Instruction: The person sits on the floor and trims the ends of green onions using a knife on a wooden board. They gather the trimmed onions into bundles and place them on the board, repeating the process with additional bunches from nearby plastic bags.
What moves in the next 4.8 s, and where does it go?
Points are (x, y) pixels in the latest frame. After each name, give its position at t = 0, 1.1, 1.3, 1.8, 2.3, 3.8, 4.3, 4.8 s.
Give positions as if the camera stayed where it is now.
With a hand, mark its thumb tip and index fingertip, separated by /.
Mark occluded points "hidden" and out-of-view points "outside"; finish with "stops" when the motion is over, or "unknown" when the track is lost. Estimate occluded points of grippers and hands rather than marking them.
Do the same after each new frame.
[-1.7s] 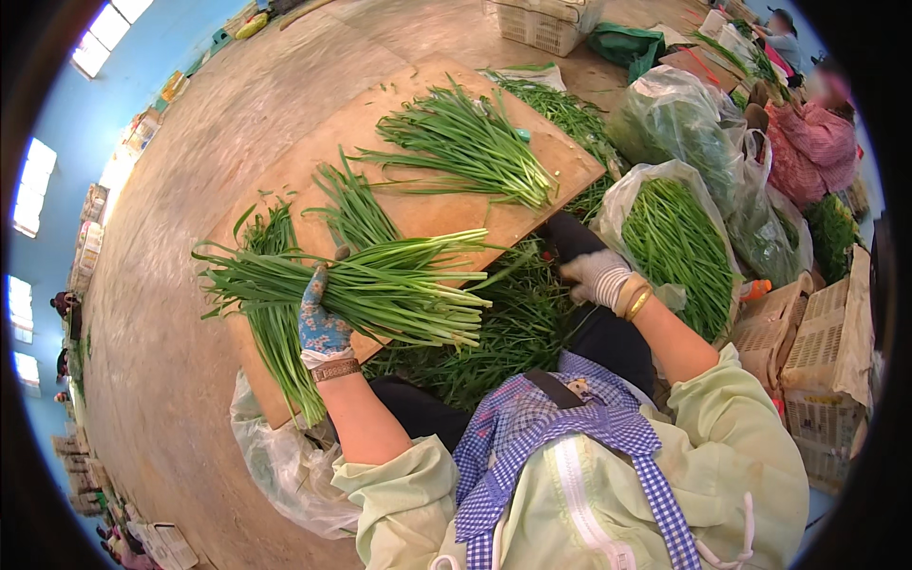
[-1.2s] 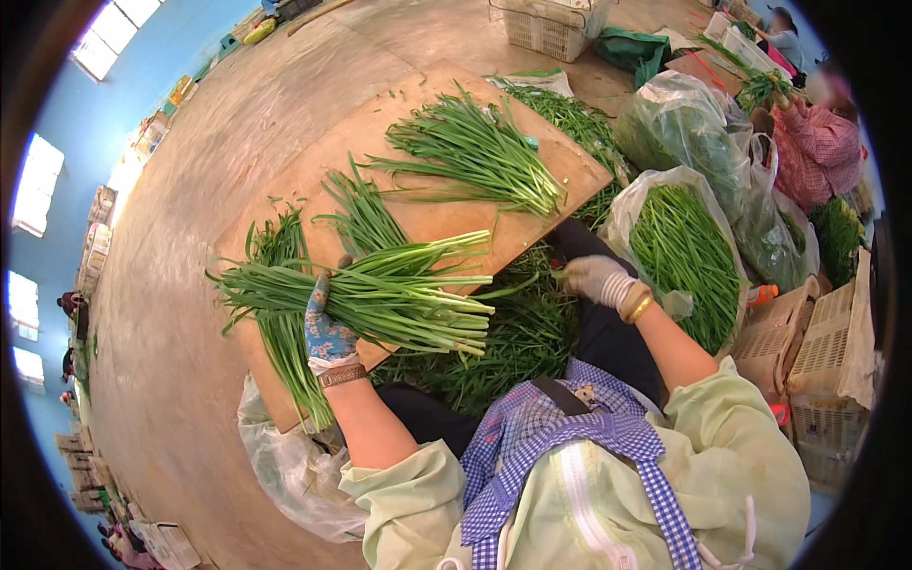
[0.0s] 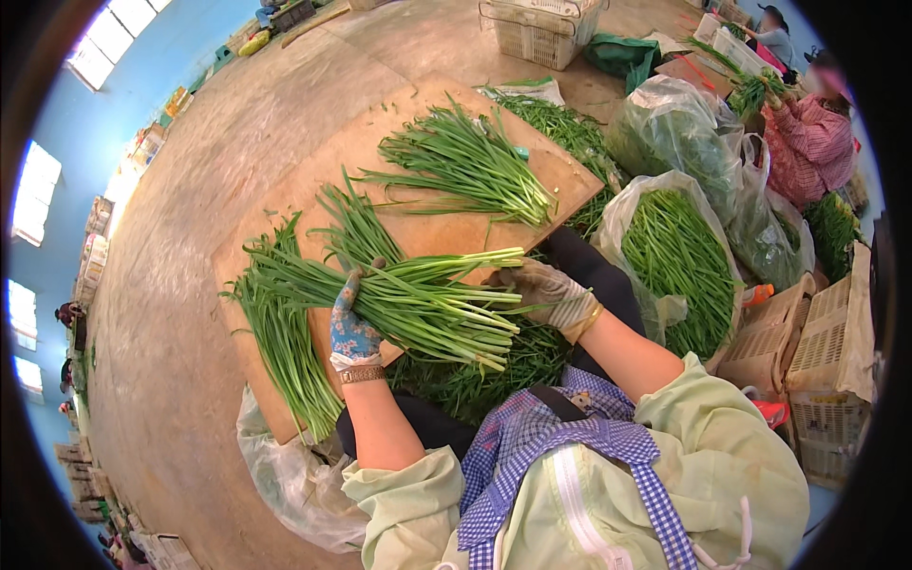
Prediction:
left hand: (353, 276)/(363, 262) (356, 277)/(366, 265) (354, 280)/(358, 269) (331, 289)/(338, 274) (327, 288)/(334, 274) (337, 281)/(345, 268) (356, 276)/(366, 260) (352, 283)/(358, 272)
right hand: (516, 272)/(502, 272) (552, 250)/(547, 251) (513, 274)/(509, 280) (561, 289)/(563, 281) (533, 293)/(526, 295) (561, 333)/(551, 324) (478, 296)/(474, 281) (542, 314)/(529, 300)

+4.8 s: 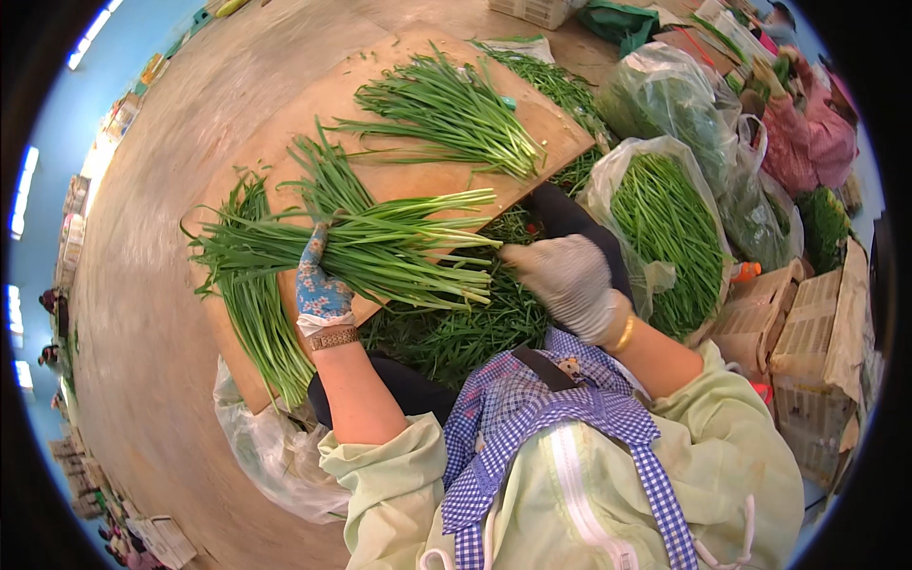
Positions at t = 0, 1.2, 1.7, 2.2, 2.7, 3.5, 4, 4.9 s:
bunch of green onions: (356, 249) (350, 238) (364, 238) (340, 243) (347, 243) (349, 236) (345, 239) (355, 231)
left hand: (322, 236)/(328, 224) (315, 222)/(331, 206) (332, 223)/(351, 206) (303, 234)/(308, 217) (302, 237)/(313, 220) (308, 232)/(316, 215) (303, 237)/(311, 222) (314, 235)/(324, 219)
right hand: (530, 271)/(516, 256) (572, 274)/(574, 267) (454, 260)/(445, 244) (542, 272)/(539, 244) (531, 225)/(534, 216) (546, 220)/(541, 223) (550, 226)/(540, 229) (490, 225)/(473, 217)

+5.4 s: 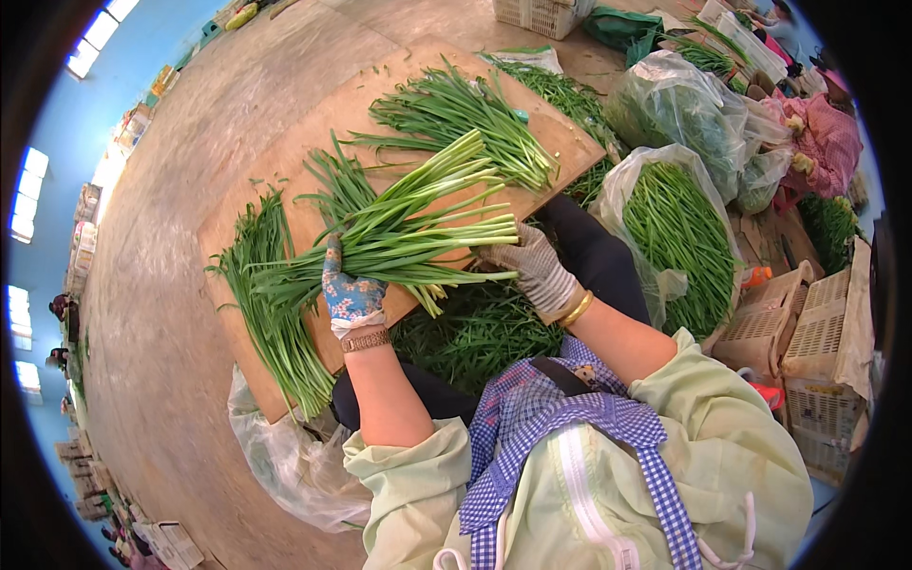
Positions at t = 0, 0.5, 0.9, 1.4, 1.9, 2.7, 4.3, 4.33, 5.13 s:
bunch of green onions: (378, 239) (363, 246) (414, 264) (384, 251) (386, 226) (370, 215) (371, 178) stops
bunch of green onions: (463, 123) (463, 123) (463, 123) (463, 123) (463, 123) (461, 119) (472, 147) (466, 117) (363, 131)
left hand: (333, 242)/(343, 224) (319, 246)/(326, 232) (364, 231)/(386, 223) (360, 222)/(374, 218) (346, 207)/(329, 216) (407, 240)/(352, 247) (518, 202)/(498, 182) (519, 189)/(496, 166) (396, 126)/(394, 108)
right hand: (487, 246)/(479, 233) (654, 207)/(647, 207) (650, 186)/(619, 162) (498, 277)/(488, 269) (462, 256)/(464, 233) (515, 171)/(532, 117) (507, 248)/(520, 174) (504, 237)/(517, 160) (468, 153)/(452, 121)

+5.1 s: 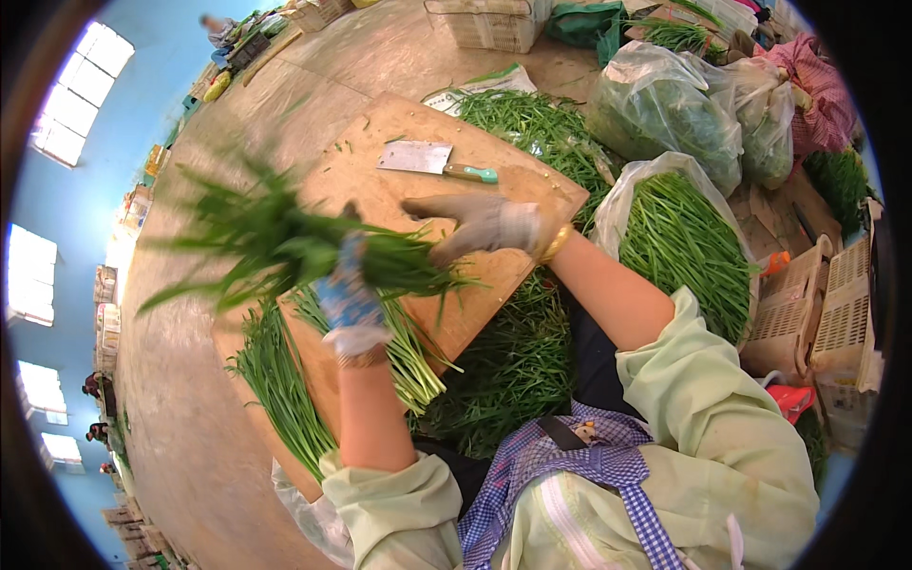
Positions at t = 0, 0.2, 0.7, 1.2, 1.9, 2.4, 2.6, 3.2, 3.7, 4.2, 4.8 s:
bunch of green onions: (321, 249) (309, 313) (330, 358) (378, 372) (357, 382) (381, 360) (375, 365) (376, 364) (383, 363) (366, 362) (367, 355)
left hand: (348, 244)/(344, 219) (256, 316)/(264, 302) (285, 365)/(287, 364) (330, 368)/(338, 375) (302, 392)/(306, 397) (322, 372)/(321, 365) (316, 379)/(316, 372) (319, 368)/(322, 362) (322, 360)/(327, 351) (308, 373)/(311, 368) (305, 370)/(305, 358)
right hand: (435, 245)/(414, 207) (469, 271)/(455, 238) (463, 316)/(455, 277) (524, 294)/(517, 282) (467, 344)/(450, 330) (492, 336)/(485, 320) (532, 322)/(526, 309) (521, 277)/(517, 276) (491, 277)/(478, 268) (489, 328)/(475, 308) (556, 298)/(553, 279)

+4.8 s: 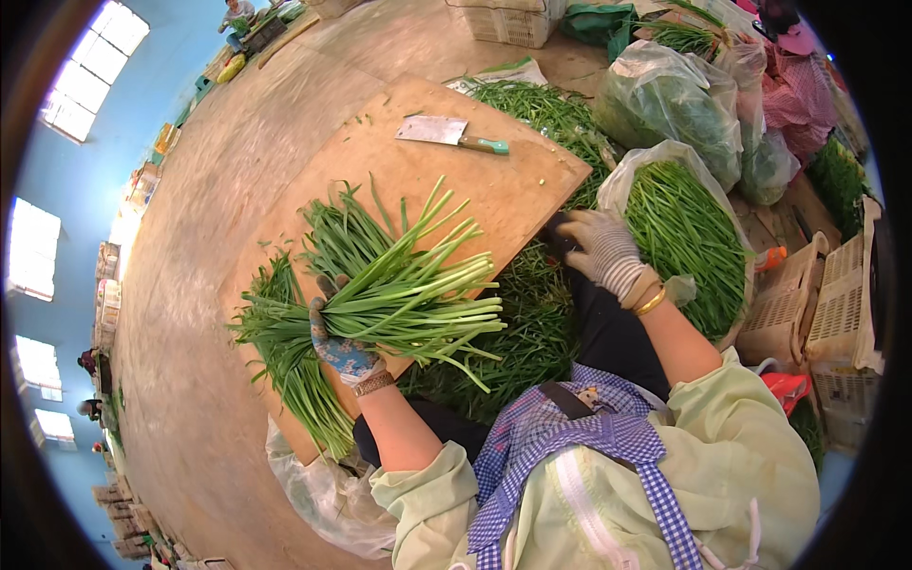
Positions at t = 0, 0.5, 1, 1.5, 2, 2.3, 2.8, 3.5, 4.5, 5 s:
bunch of green onions: (378, 302) (392, 303) (373, 299) (382, 297) (390, 291) (384, 291) (386, 287) (394, 290) (390, 287) (382, 283)
left hand: (317, 314)/(318, 301) (334, 302)/(338, 298) (310, 320)/(311, 311) (321, 305)/(327, 288) (337, 296)/(345, 288) (328, 304)/(332, 289) (328, 305)/(335, 283) (336, 296)/(342, 291) (332, 300)/(338, 283) (328, 305)/(337, 281)
right hand: (555, 253)/(552, 239) (489, 264)/(479, 266) (555, 276)/(544, 251) (536, 255)/(532, 250) (504, 270)/(496, 256) (564, 284)/(553, 252) (519, 285)/(506, 282) (514, 280)/(500, 268) (556, 308)/(552, 283) (550, 284)/(547, 260)

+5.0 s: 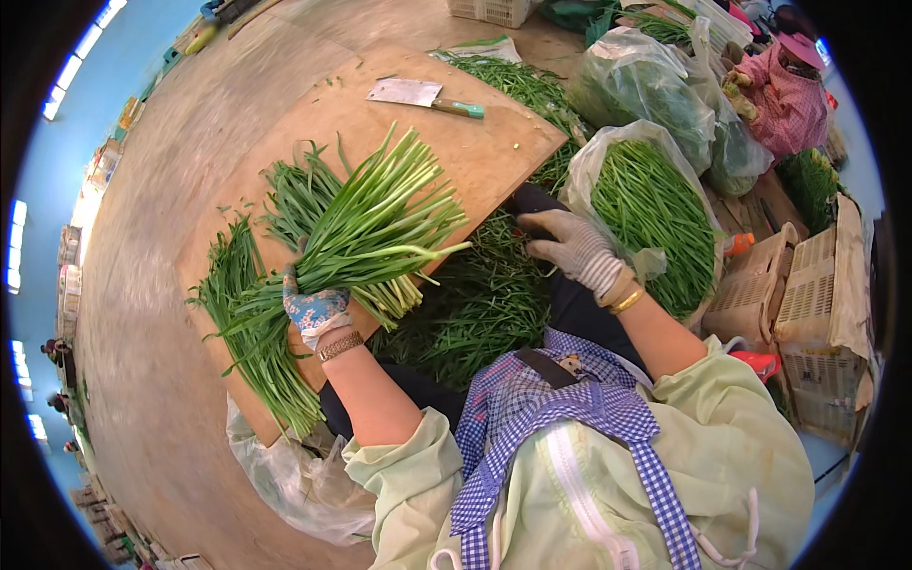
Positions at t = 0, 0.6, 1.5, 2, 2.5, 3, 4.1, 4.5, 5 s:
bunch of green onions: (349, 242) (355, 241) (343, 241) (340, 240) (354, 244) (361, 239) (349, 242) (353, 248) (402, 222)
left hand: (291, 265)/(301, 240) (297, 264)/(305, 240) (289, 270)/(300, 251) (288, 274)/(296, 259) (292, 262)/(301, 242) (298, 249)/(306, 239) (277, 264)/(279, 247) (283, 261)/(283, 250) (350, 199)/(359, 189)
right hand: (528, 243)/(524, 220) (468, 226)/(455, 197) (500, 240)/(488, 213) (521, 237)/(507, 232) (490, 213)/(473, 215) (462, 210)/(452, 204) (500, 187)/(492, 175) (486, 217)/(482, 211) (530, 186)/(528, 158)

